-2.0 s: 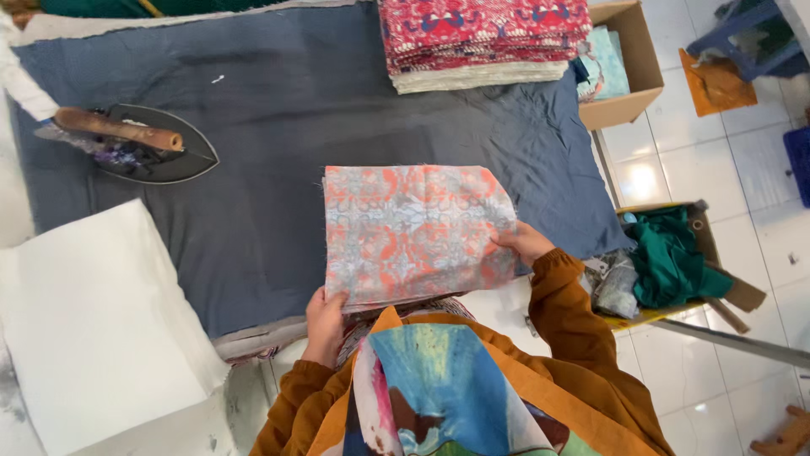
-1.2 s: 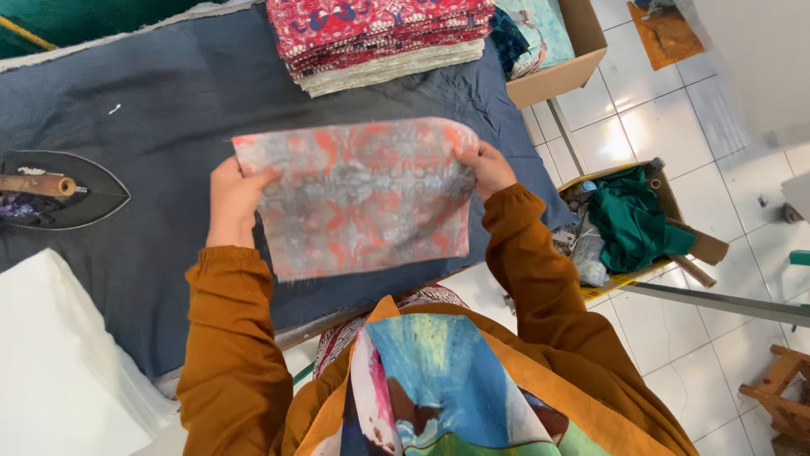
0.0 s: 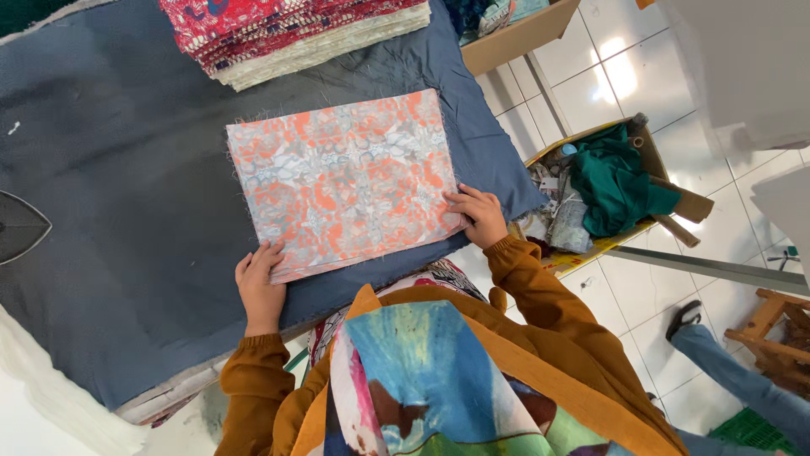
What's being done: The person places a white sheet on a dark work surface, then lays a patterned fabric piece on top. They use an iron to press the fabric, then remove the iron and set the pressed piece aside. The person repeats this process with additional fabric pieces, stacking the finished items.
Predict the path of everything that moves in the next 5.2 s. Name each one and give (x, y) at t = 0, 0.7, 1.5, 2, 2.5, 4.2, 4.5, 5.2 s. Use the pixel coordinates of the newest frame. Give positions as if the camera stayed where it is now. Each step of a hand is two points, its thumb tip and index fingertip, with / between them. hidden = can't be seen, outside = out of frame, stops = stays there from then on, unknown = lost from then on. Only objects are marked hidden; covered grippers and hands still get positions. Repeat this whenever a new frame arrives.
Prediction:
stack of orange and gray patterned fabric: (344, 184) (344, 166) (346, 166) (355, 188) (356, 174) (431, 146) (426, 149) (436, 154)
left hand: (281, 263)/(281, 256) (270, 209)/(265, 219) (265, 220)/(266, 214) (258, 269)/(260, 249) (271, 212)/(261, 194) (78, 384)/(21, 400) unknown
right hand: (462, 218)/(451, 211) (447, 176)/(456, 183) (456, 190)/(453, 183) (470, 190)/(465, 182) (428, 149)/(429, 136) (372, 202)/(371, 191) (366, 206)/(367, 194) (303, 227)/(298, 221)

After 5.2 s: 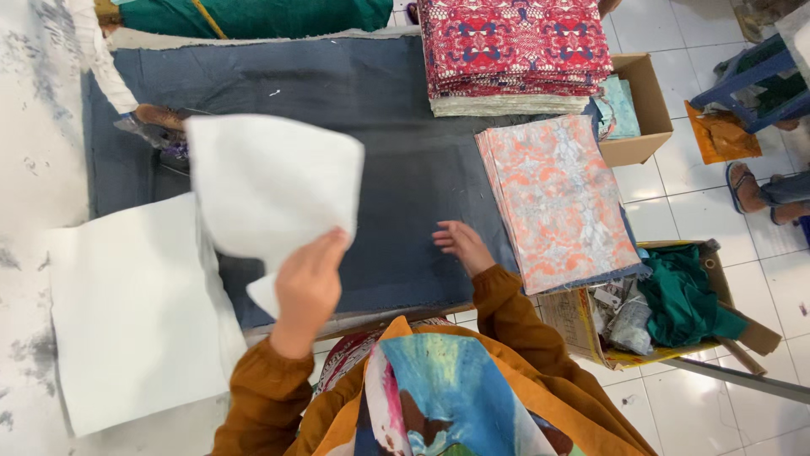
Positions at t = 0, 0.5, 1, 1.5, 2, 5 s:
white rectangular sheet: (272, 190) (379, 240) (372, 229) (382, 225) (384, 222) (490, 208)
left hand: (323, 258)/(335, 240) (348, 269)/(331, 254) (298, 224)/(291, 227) (303, 238)/(281, 220) (348, 241)/(327, 215) (379, 218)/(361, 196)
right hand: (457, 224)/(445, 223) (466, 209)/(456, 215) (450, 225)/(458, 218) (455, 229)/(471, 204) (423, 250)/(428, 218) outside

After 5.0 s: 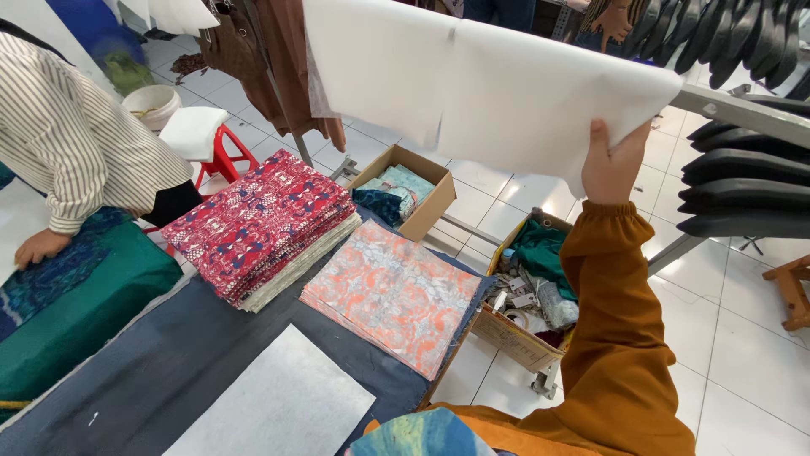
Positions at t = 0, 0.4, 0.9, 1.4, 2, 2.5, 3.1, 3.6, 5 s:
thin translucent white sheet: (557, 108) (564, 105) (579, 104) (587, 101) (574, 100) (569, 99) (576, 100) (577, 95) (584, 72)
left hand: (262, 434)/(232, 431) (321, 324)/(298, 306) (576, 195)/(573, 181) (564, 167)/(560, 166) (569, 183)/(571, 180) (556, 162)/(559, 163) (549, 177)/(551, 178) (567, 182)/(574, 171) (508, 95)/(502, 95)
right hand: (596, 119)/(646, 97) (589, 187)/(610, 174) (578, 192)/(588, 185) (576, 196)/(586, 189) (566, 205)/(580, 200) (586, 201)/(593, 204) (562, 190)/(573, 188) (564, 193)/(574, 192) (592, 201)/(595, 202)

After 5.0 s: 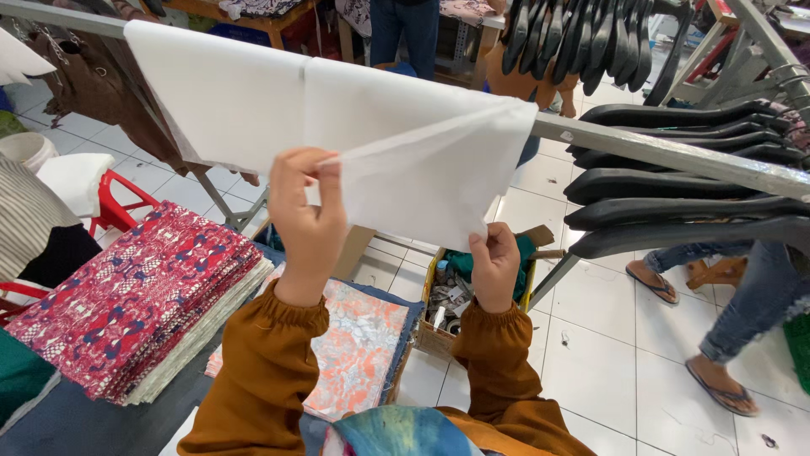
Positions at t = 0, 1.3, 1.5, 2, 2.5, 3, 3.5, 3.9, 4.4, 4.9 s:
thin translucent white sheet: (411, 127) (70, 331) (98, 438) outside outside outside outside outside outside outside
left hand: (336, 160)/(332, 159) outside outside outside outside outside outside outside outside outside
right hand: (476, 235)/(479, 236) (414, 104)/(454, 76) (316, 306)/(314, 242) outside (264, 449)/(267, 442) (236, 404)/(240, 400) (227, 397)/(233, 394) (238, 393)/(248, 387) (239, 391)/(254, 384) (270, 407)/(290, 403)

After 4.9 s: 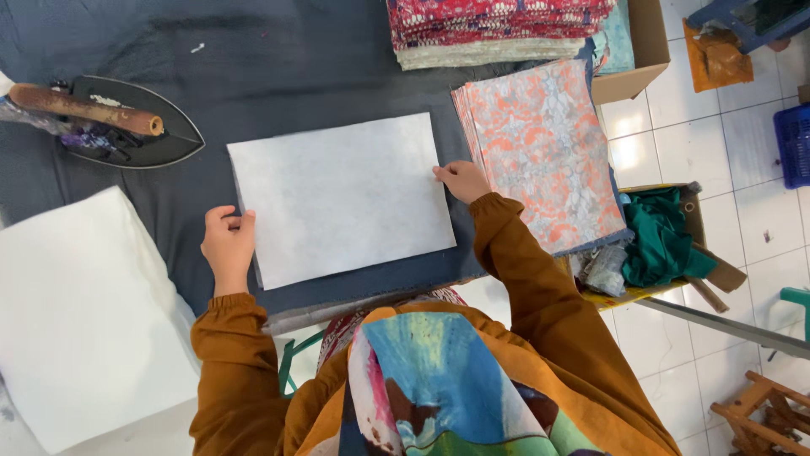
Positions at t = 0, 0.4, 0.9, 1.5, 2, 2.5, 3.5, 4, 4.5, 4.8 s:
left hand: (251, 213)/(231, 210) (259, 257)/(239, 252) (265, 262)/(244, 253) (292, 246)/(256, 223) (270, 247)/(237, 229) (271, 246)/(244, 228) stops
right hand: (435, 169)/(444, 182) (436, 207)/(448, 211) (439, 208)/(451, 211) (416, 216)/(421, 188) (493, 188)/(494, 186) (492, 182)/(505, 176) (485, 183)/(499, 184) (492, 174)/(500, 183) (494, 179)/(501, 185) (507, 173)/(513, 174)

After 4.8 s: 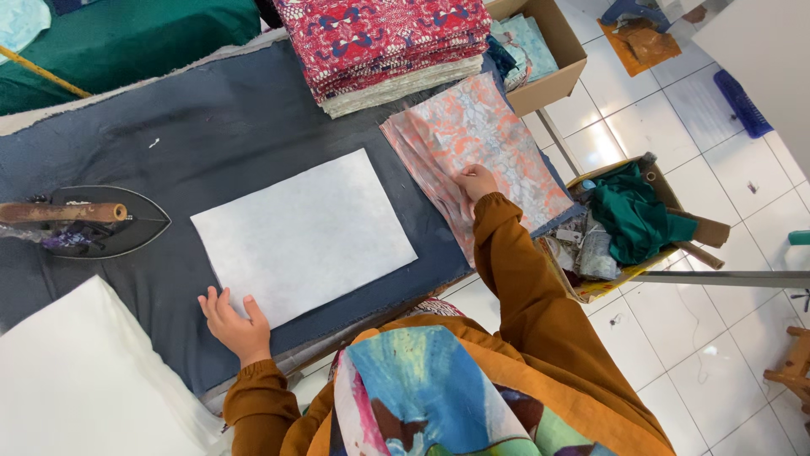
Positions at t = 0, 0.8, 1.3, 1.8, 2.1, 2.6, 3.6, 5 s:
orange and gray patterned fabric piece: (482, 155) (484, 231) (342, 349) (308, 318) (305, 306) (290, 310) (287, 284) (306, 250)
left hand: (247, 297)/(227, 290) (308, 308)/(295, 279) (320, 359)/(305, 359) (212, 341)/(193, 354) (207, 375)/(194, 364) (167, 377)/(161, 388) (162, 275)/(159, 271) (203, 239)/(200, 244)
right hand: (453, 176)/(459, 176) (428, 260)/(423, 252) (372, 337)/(365, 323) (409, 274)/(408, 267) (413, 253)/(406, 256) (414, 245)/(415, 252) (373, 182)/(373, 180) (362, 166)/(371, 167)

